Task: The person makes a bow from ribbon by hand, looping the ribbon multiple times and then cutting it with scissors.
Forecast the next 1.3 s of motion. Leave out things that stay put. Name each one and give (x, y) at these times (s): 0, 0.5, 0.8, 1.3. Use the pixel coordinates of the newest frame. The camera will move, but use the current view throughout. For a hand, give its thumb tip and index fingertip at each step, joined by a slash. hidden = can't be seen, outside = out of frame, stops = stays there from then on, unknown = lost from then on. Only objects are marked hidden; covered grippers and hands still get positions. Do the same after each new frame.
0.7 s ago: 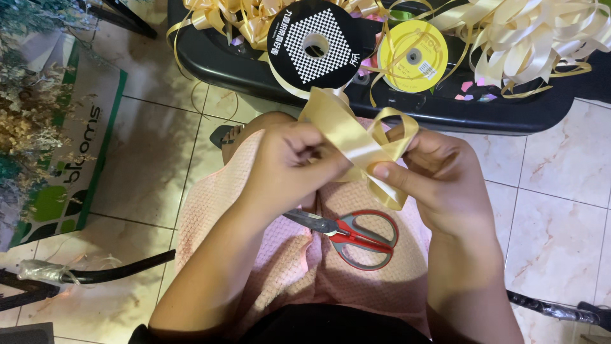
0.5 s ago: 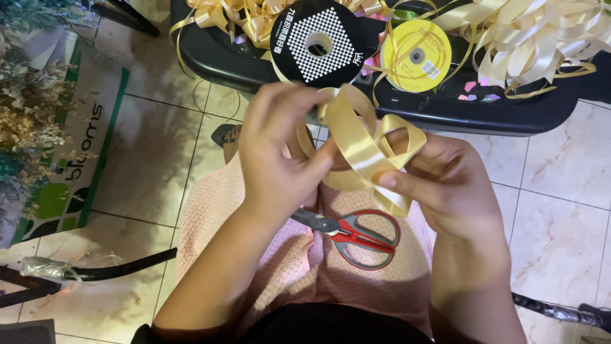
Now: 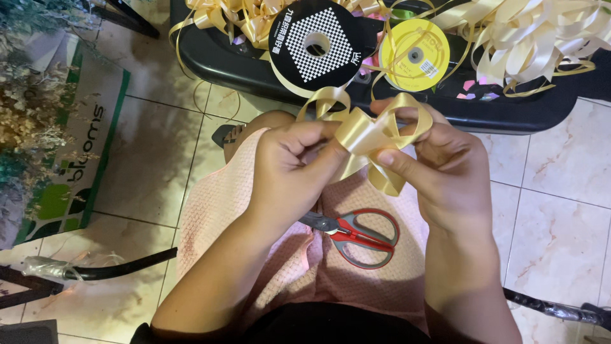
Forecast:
gold satin ribbon bow: (380, 141) (381, 143) (381, 153) (377, 166)
left hand: (351, 140)/(359, 129) (382, 163)/(379, 153) (376, 163)/(374, 147) (381, 207)/(368, 190)
right hand: (380, 154)/(387, 123) (383, 160)/(392, 128) (381, 173)/(393, 156) (381, 173)/(429, 128)

